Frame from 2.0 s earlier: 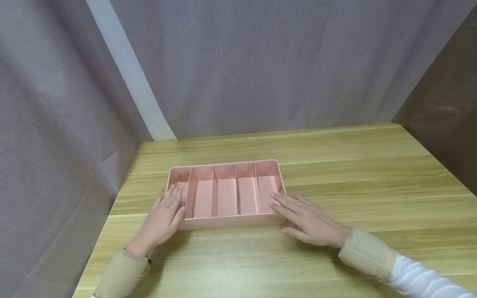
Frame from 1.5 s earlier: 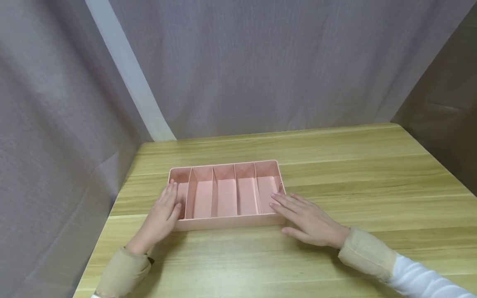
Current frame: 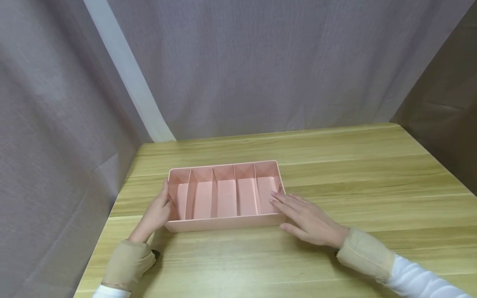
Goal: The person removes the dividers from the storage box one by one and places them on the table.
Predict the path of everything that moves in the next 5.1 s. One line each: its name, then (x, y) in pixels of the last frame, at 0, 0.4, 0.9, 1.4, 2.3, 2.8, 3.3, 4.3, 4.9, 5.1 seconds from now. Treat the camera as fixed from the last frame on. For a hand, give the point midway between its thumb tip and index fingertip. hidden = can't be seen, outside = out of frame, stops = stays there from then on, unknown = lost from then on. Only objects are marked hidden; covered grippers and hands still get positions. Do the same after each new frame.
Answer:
right hand: (283, 212) (283, 211) (279, 208) (273, 205) (268, 195) (265, 189) (264, 186) (263, 193) (266, 194) (268, 195)

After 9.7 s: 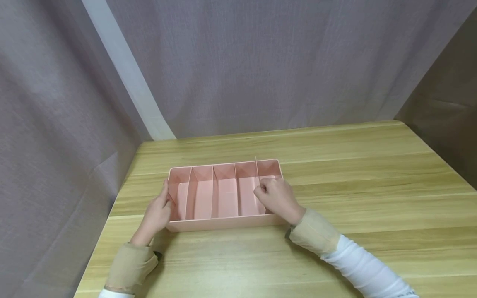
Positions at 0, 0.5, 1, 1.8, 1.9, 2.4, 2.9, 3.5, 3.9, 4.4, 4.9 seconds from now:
pink plastic divider: (259, 186) (259, 185) (259, 185) (260, 183) (260, 184) (260, 182) (260, 181) (261, 180) (262, 180) stops
right hand: (271, 191) (271, 190) (271, 189) (272, 188) (272, 188) (272, 186) (273, 185) (275, 184) (276, 184) (278, 183) (281, 182)

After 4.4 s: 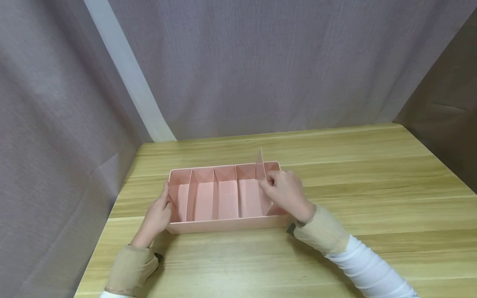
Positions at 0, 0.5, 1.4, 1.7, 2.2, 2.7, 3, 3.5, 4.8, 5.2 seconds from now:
pink plastic divider: (264, 180) (265, 180) (270, 178) (272, 177) (275, 174) (281, 173) (284, 172) (290, 171) (300, 173) (301, 175)
right hand: (278, 185) (281, 184) (287, 180) (289, 179) (295, 176) (303, 175) (306, 175) (312, 174) (323, 175) (322, 177)

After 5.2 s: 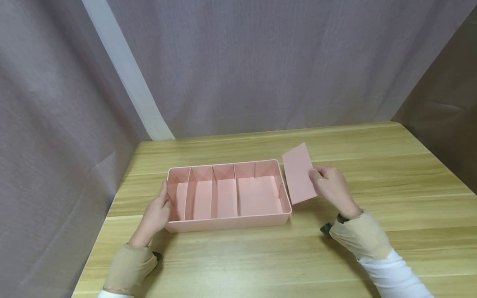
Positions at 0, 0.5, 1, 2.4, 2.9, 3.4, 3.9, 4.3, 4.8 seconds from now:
pink plastic divider: (300, 174) (300, 177) (301, 180) (302, 184) (303, 186) (304, 187) stops
right hand: (321, 176) (320, 178) (320, 180) (320, 184) (322, 185) (324, 187) (325, 190) stops

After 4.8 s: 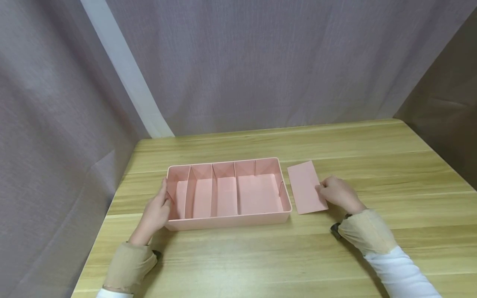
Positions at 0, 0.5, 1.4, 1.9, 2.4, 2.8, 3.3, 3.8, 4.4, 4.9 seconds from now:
right hand: (327, 191) (328, 193) (328, 196) (329, 195) (331, 193) (330, 190) (328, 184) (326, 182) (321, 182) (317, 183)

